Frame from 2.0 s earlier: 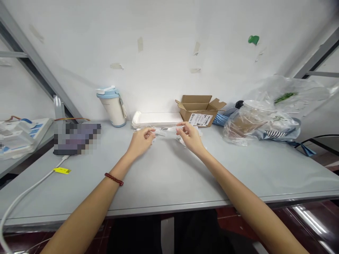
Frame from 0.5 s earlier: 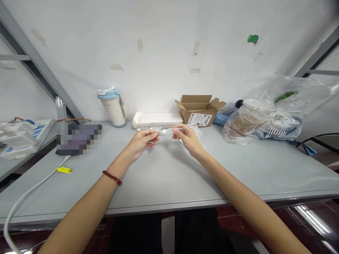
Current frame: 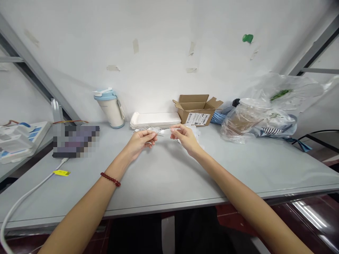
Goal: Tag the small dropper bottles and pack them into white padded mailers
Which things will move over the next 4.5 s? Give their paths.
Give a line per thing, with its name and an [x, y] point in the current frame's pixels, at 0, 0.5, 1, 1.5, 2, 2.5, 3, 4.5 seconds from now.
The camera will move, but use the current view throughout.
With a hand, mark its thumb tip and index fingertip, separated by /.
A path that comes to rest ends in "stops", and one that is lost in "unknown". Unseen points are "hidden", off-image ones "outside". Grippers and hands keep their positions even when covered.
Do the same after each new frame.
small translucent dropper bottle with white cap: [166, 132] [166, 132] [164, 134] [166, 131] [166, 132] [166, 134] [169, 129] [179, 130]
left hand: [158, 134]/[157, 137] [157, 133]/[157, 137] [158, 133]/[157, 137] [156, 131]/[156, 134] [156, 132]/[156, 135] [159, 134]/[158, 139] [154, 131]/[157, 135] [138, 132]/[138, 136]
right hand: [171, 129]/[170, 130] [172, 129]/[172, 130] [170, 131]/[169, 132] [172, 129]/[172, 130] [172, 129]/[171, 131] [171, 131]/[170, 132] [174, 127]/[174, 129] [181, 134]/[179, 136]

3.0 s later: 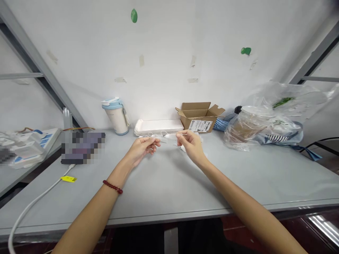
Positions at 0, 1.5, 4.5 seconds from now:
small translucent dropper bottle with white cap: [172, 136] [181, 137] hidden
left hand: [157, 138]/[160, 142] [141, 139]/[141, 143] [165, 156]/[165, 160]
right hand: [176, 135]/[176, 136] [183, 141]/[181, 142] outside/[198, 246]

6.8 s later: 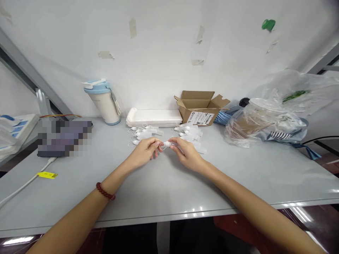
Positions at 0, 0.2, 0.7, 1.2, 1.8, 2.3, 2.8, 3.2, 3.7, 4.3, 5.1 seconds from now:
small translucent dropper bottle with white cap: [169, 144] [169, 144] [169, 143] [169, 143] [167, 144] [168, 144] [169, 148] [169, 149] [168, 146] [184, 136] hidden
left hand: [162, 142]/[162, 149] [161, 141]/[162, 147] [161, 140]/[163, 146] [161, 140]/[163, 147] [162, 139]/[163, 146] [161, 140]/[163, 148] [160, 147]/[162, 156] [162, 149]/[165, 156] [161, 146]/[161, 150] [135, 128]/[136, 128] [146, 132]/[148, 127]
right hand: [172, 146]/[168, 143] [172, 146]/[168, 143] [171, 145]/[168, 142] [171, 145]/[168, 142] [170, 146]/[167, 144] [171, 145]/[168, 143] [171, 149]/[167, 148] [171, 150]/[167, 149] [170, 149]/[167, 146] [188, 138]/[186, 139] [181, 136]/[180, 134]

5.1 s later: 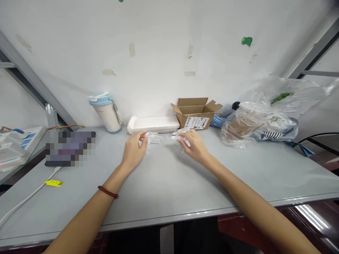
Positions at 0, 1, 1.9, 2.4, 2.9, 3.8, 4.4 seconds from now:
small translucent dropper bottle with white cap: [177, 138] [169, 145] [167, 150] [167, 144] [179, 134] hidden hidden
small translucent dropper bottle with white cap: hidden hidden hidden hidden hidden [185, 135] [171, 143]
left hand: [146, 137]/[148, 133] [160, 144]/[161, 148] [164, 150]/[160, 156] [159, 143]/[159, 149] [151, 137]/[150, 141] [146, 139]/[148, 137] [159, 144]/[161, 146]
right hand: [178, 140]/[178, 138] [174, 141]/[171, 145] [170, 148]/[167, 152] [171, 144]/[169, 149] [179, 135]/[181, 130] [186, 138]/[183, 134] [172, 146]/[167, 142]

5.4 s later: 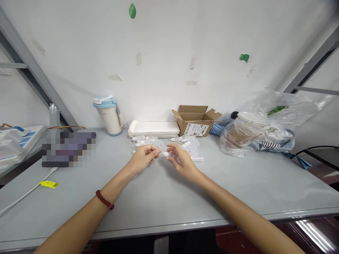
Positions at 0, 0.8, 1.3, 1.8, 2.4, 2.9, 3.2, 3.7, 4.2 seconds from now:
small translucent dropper bottle with white cap: [168, 154] [168, 153] [166, 154] [166, 154] [165, 151] [183, 141] hidden hidden hidden
left hand: [163, 149]/[159, 156] [161, 148]/[160, 155] [166, 152]/[161, 159] [166, 152]/[162, 157] [160, 148]/[157, 152] [138, 137]/[139, 134] [137, 138]/[139, 134] [147, 143]/[151, 140] [157, 149]/[160, 146]
right hand: [168, 156]/[166, 145] [169, 156]/[167, 151] [170, 158]/[167, 158] [168, 156]/[167, 155] [168, 155]/[168, 152] [186, 143]/[184, 146] [185, 146]/[184, 150] [179, 157]/[179, 155] [175, 148]/[175, 151]

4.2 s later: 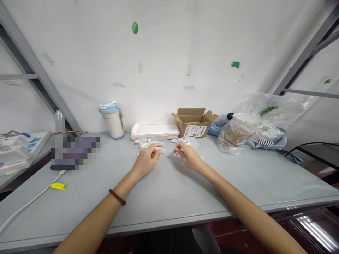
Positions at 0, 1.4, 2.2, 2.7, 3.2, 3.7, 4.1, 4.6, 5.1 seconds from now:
small translucent dropper bottle with white cap: [177, 151] [175, 151] [174, 153] [174, 156] [174, 159] [174, 157] [173, 159] [173, 162] [173, 159]
left hand: [160, 150]/[162, 148] [166, 153]/[166, 153] [167, 153]/[167, 154] [168, 157]/[168, 160] [169, 159]/[168, 163] [168, 162]/[168, 160] [169, 158]/[168, 163] [169, 160]/[167, 167] [166, 152]/[165, 160]
right hand: [177, 149]/[176, 153] [174, 149]/[176, 157] [175, 147]/[181, 158] [174, 149]/[177, 156] [171, 151]/[175, 157] [171, 151]/[175, 157] [171, 152]/[173, 157] [170, 153]/[173, 159] [172, 149]/[174, 156]

